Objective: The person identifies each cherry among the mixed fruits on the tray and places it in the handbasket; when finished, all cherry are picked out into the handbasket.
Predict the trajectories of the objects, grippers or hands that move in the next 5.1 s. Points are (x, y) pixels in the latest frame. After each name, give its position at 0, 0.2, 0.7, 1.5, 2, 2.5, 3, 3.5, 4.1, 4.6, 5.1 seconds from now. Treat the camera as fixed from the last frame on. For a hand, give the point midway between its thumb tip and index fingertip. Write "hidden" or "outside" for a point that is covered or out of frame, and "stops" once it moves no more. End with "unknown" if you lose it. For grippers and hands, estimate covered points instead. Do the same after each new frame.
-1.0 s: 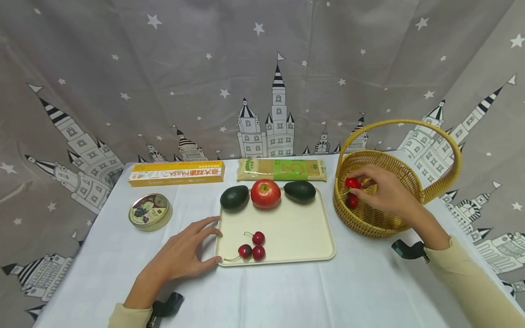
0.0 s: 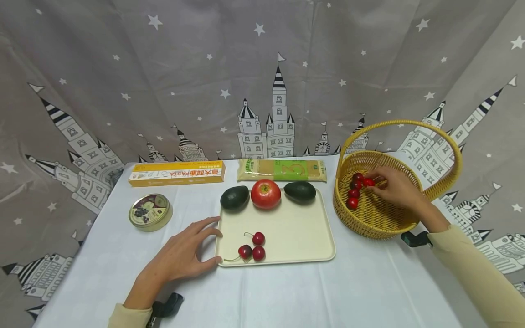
dark red cherry: (258, 239) (258, 239) (258, 239) (258, 239) (258, 239) (258, 239) (258, 239) (258, 239) (258, 239) (259, 237) (268, 229)
right hand: (356, 184) (356, 184) (355, 187) (357, 185) (341, 186) (321, 190) (292, 206) (264, 223) (249, 241) (249, 242) (256, 233)

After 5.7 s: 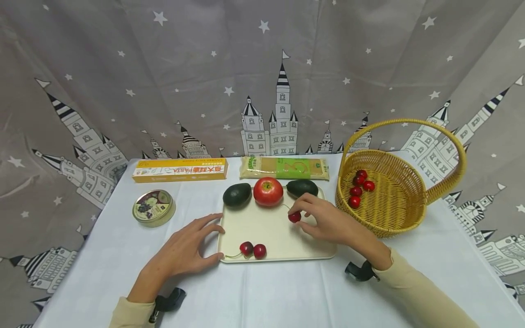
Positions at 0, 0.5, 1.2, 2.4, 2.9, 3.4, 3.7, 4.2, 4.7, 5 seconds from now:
dark red cherry: (294, 216) (322, 201) (351, 190) (364, 189) (367, 188) (370, 188) (368, 188) hidden hidden hidden
right hand: (284, 221) (312, 205) (338, 192) (354, 190) (356, 190) (357, 191) (358, 189) (353, 184) (338, 185) (322, 191)

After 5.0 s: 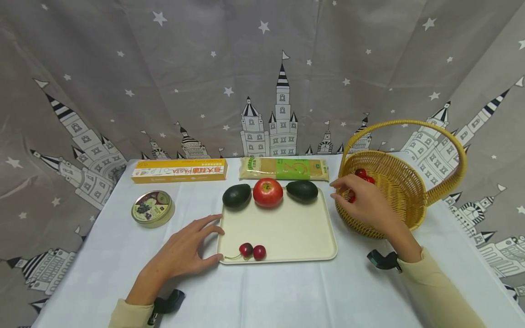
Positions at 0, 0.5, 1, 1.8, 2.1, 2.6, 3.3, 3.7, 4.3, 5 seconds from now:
dark red cherry: (259, 252) (259, 252) (259, 252) (259, 252) (259, 253) (260, 254) (280, 226) (307, 202) (347, 189) (361, 190)
right hand: (322, 192) (294, 204) (271, 225) (249, 253) (249, 257) (250, 257) (269, 230) (295, 206) (335, 190) (351, 190)

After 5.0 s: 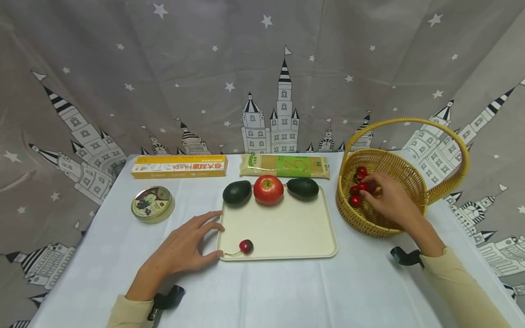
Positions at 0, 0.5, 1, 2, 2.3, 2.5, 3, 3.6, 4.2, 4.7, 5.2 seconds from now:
right hand: (352, 188) (356, 192) (359, 193) (357, 185) (345, 185) (335, 187) (306, 198) (270, 219) (239, 242) (236, 250) (240, 244)

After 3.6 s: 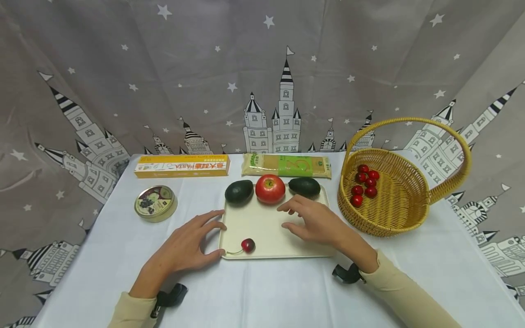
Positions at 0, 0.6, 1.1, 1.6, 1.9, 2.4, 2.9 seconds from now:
red-black cherry with long stem: (249, 245) (249, 245) (248, 246) (253, 239) (266, 228) (296, 214) (331, 205)
right hand: (272, 218) (241, 241) (238, 249) (242, 242) (254, 232) (285, 218) (316, 210)

